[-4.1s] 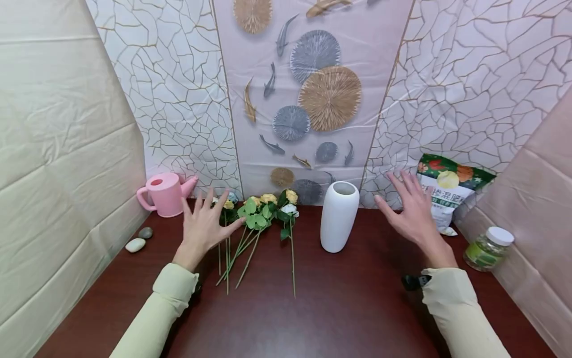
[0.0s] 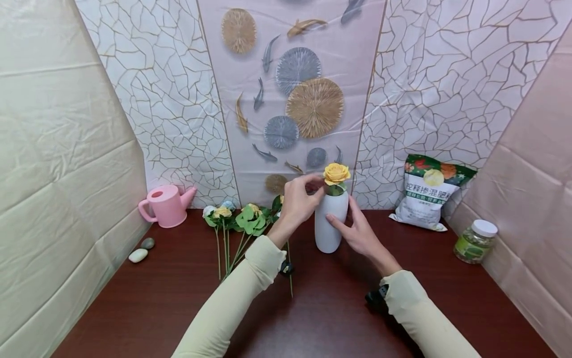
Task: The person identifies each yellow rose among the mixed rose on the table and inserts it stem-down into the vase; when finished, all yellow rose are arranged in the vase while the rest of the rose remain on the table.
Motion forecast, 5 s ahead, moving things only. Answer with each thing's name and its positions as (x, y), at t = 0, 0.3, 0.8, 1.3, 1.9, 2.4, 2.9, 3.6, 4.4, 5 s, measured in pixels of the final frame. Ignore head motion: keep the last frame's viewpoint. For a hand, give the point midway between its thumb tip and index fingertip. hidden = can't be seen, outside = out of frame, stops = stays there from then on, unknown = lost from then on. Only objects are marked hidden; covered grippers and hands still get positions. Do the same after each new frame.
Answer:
yellow rose: (285, 202) (285, 202) (285, 202) (285, 202) (284, 202) (286, 203) (279, 170) (273, 122) (289, 83) (310, 88)
left hand: (331, 185) (315, 188) (264, 207) (262, 237) (261, 242) (262, 243) (267, 228) (289, 189) (315, 161) (330, 163)

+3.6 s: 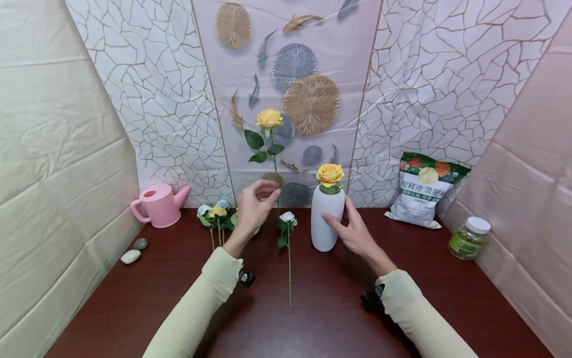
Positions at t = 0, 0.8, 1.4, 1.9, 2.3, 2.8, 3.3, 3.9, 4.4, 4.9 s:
yellow rose: (269, 119) (285, 79) (306, 85) (342, 104) (339, 161) stops
left hand: (285, 187) (311, 159) (326, 161) (329, 173) (329, 177) (304, 185) (248, 205) (224, 229) stops

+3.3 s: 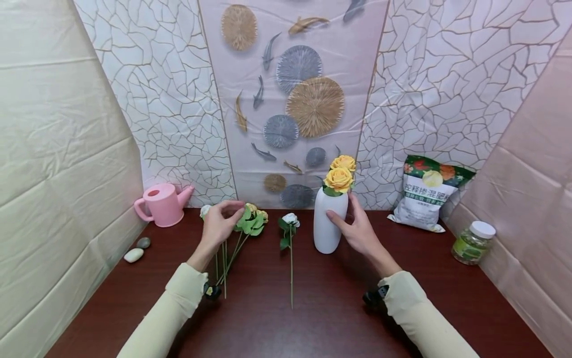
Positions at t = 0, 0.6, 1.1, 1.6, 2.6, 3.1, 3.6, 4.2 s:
yellow rose: (220, 212) (220, 212) (220, 213) (223, 207) (227, 177) (227, 148) (237, 117) (276, 117)
left hand: (251, 206) (227, 229) (230, 233) (231, 229) (243, 204) (258, 174) (276, 144) (301, 148)

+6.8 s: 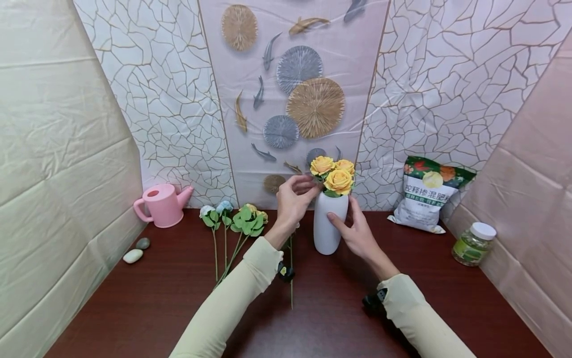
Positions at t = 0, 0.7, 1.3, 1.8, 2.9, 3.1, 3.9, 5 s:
yellow rose: (250, 208) (250, 208) (250, 208) (250, 209) (250, 184) (257, 178) (279, 133) (269, 104)
left hand: (322, 182) (262, 203) (246, 231) (248, 237) (251, 221) (258, 218) (292, 186) (304, 154)

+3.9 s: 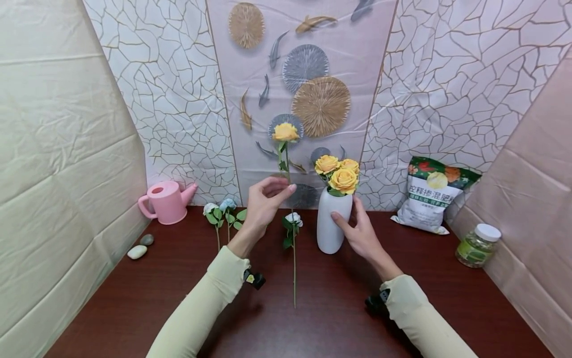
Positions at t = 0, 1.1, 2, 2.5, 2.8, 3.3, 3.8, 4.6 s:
yellow rose: (285, 132) (275, 102) (291, 149) (293, 150) (305, 153) (314, 162) (317, 164) (322, 164)
left hand: (297, 185) (310, 153) (325, 179) (323, 178) (330, 186) (326, 175) (329, 176) (322, 180)

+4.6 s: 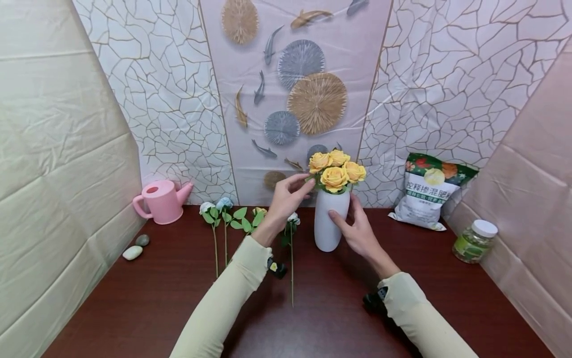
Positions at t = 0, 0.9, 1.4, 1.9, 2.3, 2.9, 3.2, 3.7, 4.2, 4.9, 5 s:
yellow rose: (260, 212) (260, 212) (260, 212) (262, 214) (264, 203) (261, 167) (250, 134) (244, 106) (255, 105) (284, 117) (280, 120)
left hand: (319, 178) (247, 223) (251, 236) (254, 239) (256, 232) (269, 206) (277, 177) (290, 148) (297, 148) (312, 159) (312, 161)

